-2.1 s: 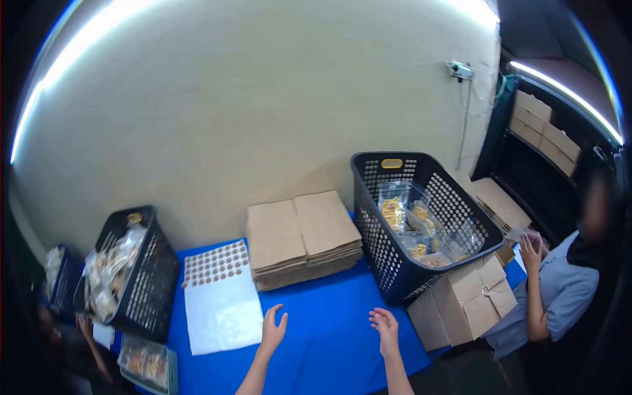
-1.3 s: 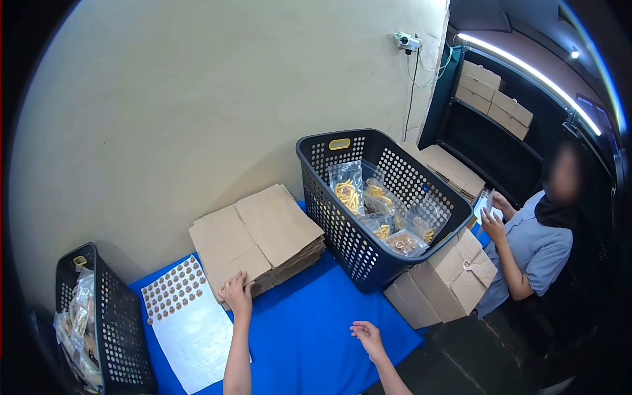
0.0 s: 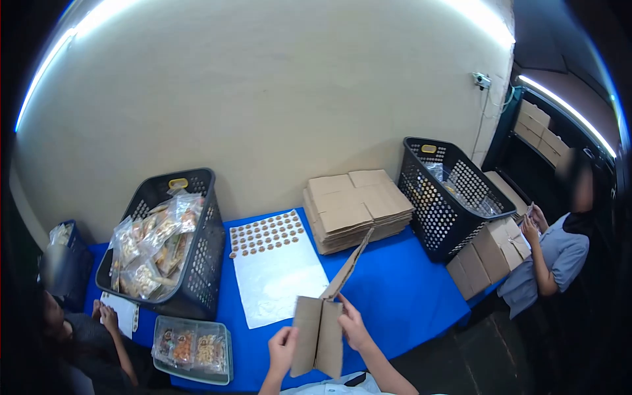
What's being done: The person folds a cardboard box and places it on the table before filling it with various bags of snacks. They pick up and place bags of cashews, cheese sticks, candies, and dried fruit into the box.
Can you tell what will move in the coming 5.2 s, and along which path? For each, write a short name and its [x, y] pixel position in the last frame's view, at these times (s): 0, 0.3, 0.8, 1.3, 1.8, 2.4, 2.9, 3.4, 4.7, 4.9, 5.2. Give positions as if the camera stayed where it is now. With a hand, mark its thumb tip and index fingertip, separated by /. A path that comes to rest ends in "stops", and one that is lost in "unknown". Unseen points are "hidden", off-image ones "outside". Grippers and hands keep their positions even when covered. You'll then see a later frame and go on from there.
brown cardboard box: [326, 314] [299, 309] [287, 291] [287, 302] [291, 301] [292, 304] [303, 309] [297, 306] [310, 295] stops
left hand: [296, 330]/[298, 334] [249, 327]/[260, 331] [225, 316]/[235, 315] [239, 319]/[234, 312] [241, 325]/[240, 315] [226, 316]/[229, 306] [233, 313]/[235, 305] [224, 311]/[229, 306] [297, 314]/[290, 290] [310, 297]/[302, 272] [315, 289]/[307, 268]
right hand: [334, 318]/[337, 296] [322, 314]/[318, 304] [352, 299]/[357, 286] [335, 306]/[335, 284] [335, 302]/[339, 284] [343, 308]/[350, 291] [333, 305]/[343, 280] [311, 309]/[306, 287] [353, 273]/[355, 262] [337, 279]/[336, 264] [314, 267]/[315, 245]

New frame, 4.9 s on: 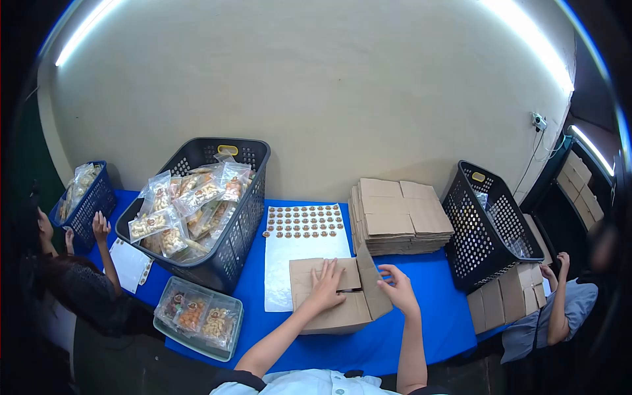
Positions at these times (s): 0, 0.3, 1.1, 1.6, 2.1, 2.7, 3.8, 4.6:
brown cardboard box: [336, 294] [336, 293] [340, 291] [335, 291] [331, 291] [331, 296] [332, 284] [318, 300]
left hand: [342, 295]/[342, 269] [350, 288]/[347, 266] [340, 265]/[340, 256] [337, 264]/[340, 256] [345, 273]/[341, 259] [324, 279]/[319, 266] [277, 285]/[291, 283] [296, 313]/[281, 302]
right hand: [378, 283]/[380, 269] [357, 267]/[363, 244] [376, 267]/[362, 266] [349, 277]/[346, 273] [338, 283]/[340, 280] [347, 282]/[355, 276] [377, 303]/[375, 289] [349, 307]/[361, 292]

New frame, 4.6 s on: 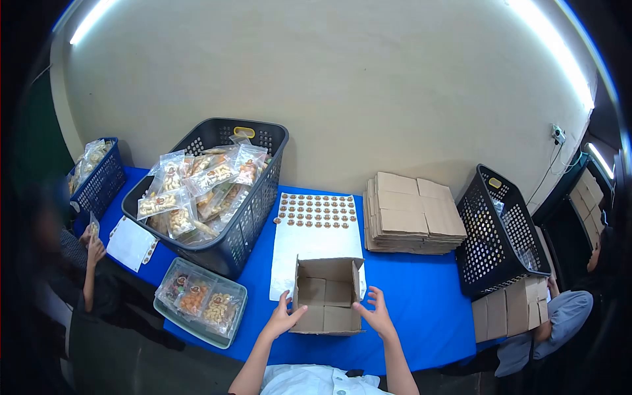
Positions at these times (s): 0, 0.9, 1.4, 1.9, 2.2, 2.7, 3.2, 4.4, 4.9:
brown cardboard box: [327, 294] [325, 300] [324, 302] [323, 306] [325, 300] [325, 299] [332, 298] [346, 324] [342, 319]
left hand: [302, 306]/[288, 293] [305, 322]/[287, 303] [310, 331]/[294, 300] [320, 335]/[312, 310] [330, 335]/[327, 329] [329, 331]/[326, 327] [330, 342]/[329, 334] [321, 329]/[313, 318] [318, 325]/[309, 315]
right hand: [357, 304]/[371, 289] [352, 324]/[361, 308] [338, 335]/[357, 309] [339, 323]/[354, 299] [333, 281]/[344, 259] [342, 273]/[345, 272] [357, 327]/[369, 318] [378, 343]/[380, 326] [374, 336]/[378, 322]

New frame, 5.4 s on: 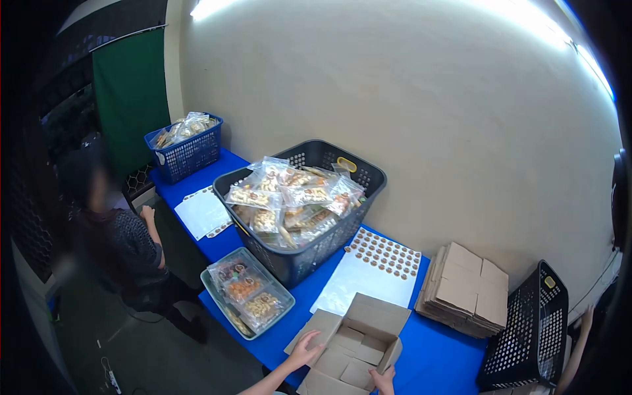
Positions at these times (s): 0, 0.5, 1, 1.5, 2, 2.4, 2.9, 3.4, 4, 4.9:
clear bag of cashews: hidden hidden [294, 224] [336, 262] [299, 295] [363, 328] [413, 350] [424, 357] [415, 356] [334, 314]
left hand: [322, 346]/[318, 333] [257, 304]/[261, 299] [222, 290]/[225, 287] [246, 294]/[249, 289] [278, 298]/[290, 300] [353, 336]/[356, 328] [407, 359]/[406, 350] [418, 367]/[419, 356] [412, 369]/[411, 356] [325, 318]/[326, 309]
right hand: [369, 372]/[390, 364] [303, 267]/[305, 255] [306, 245]/[310, 233] [326, 291]/[323, 285] [309, 320]/[300, 316] [361, 342]/[361, 333] [418, 358]/[419, 360] [430, 363]/[428, 359] [423, 358]/[418, 355] [346, 320]/[342, 319]

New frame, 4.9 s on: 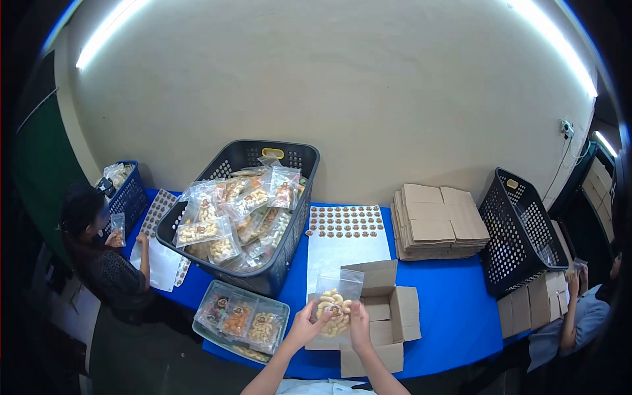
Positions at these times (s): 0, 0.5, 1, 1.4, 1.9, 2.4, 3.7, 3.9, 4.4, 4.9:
clear bag of cashews: [336, 305] [316, 315] [309, 306] [328, 305] [379, 306] [412, 303] [417, 313] [408, 315] [381, 318] [426, 321]
left hand: [330, 314]/[325, 304] [311, 327]/[310, 315] [301, 313]/[303, 308] [320, 311]/[323, 307] [377, 309]/[374, 306] [408, 305]/[404, 302] [417, 299]/[411, 302] [403, 300]/[398, 306] [371, 304]/[368, 312] [431, 331]/[435, 310]
right hand: [350, 306]/[345, 306] [316, 312]/[322, 309] [308, 311]/[317, 301] [332, 309]/[339, 301] [383, 309]/[386, 301] [415, 313]/[419, 299] [422, 311]/[426, 313] [416, 319]/[419, 320] [421, 329]/[419, 332] [430, 322]/[428, 322]

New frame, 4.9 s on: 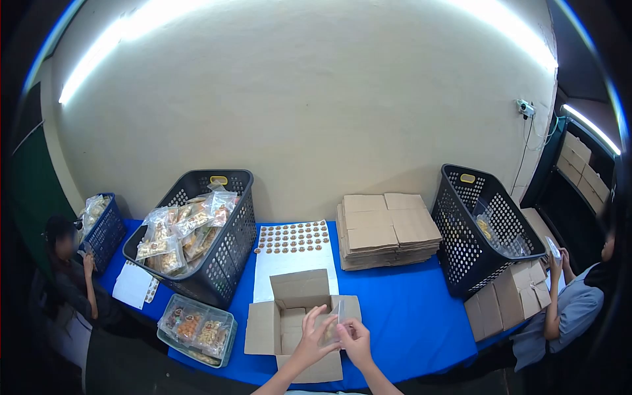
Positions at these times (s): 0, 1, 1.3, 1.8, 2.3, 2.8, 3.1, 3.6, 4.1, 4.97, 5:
clear bag of cashews: [332, 325] [304, 329] [290, 330] [290, 334] [292, 344] [309, 324] [316, 317] [332, 319] [330, 325] [310, 325] [310, 325]
left hand: [339, 336]/[335, 314] [305, 316]/[297, 315] [280, 313]/[276, 318] [275, 316]/[280, 324] [282, 312]/[297, 312] [305, 327]/[308, 325] [312, 332]/[315, 330] [324, 330]/[325, 325] [324, 331]/[326, 328] [302, 331]/[307, 329] [300, 331]/[306, 329]
right hand: [337, 327]/[338, 327] [319, 333]/[324, 336] [305, 343]/[309, 346] [307, 348]/[308, 347] [322, 359]/[317, 363] [324, 349]/[322, 351] [327, 337]/[324, 338] [335, 325]/[331, 323] [331, 334]/[330, 329] [317, 341]/[315, 338] [317, 342]/[315, 339]

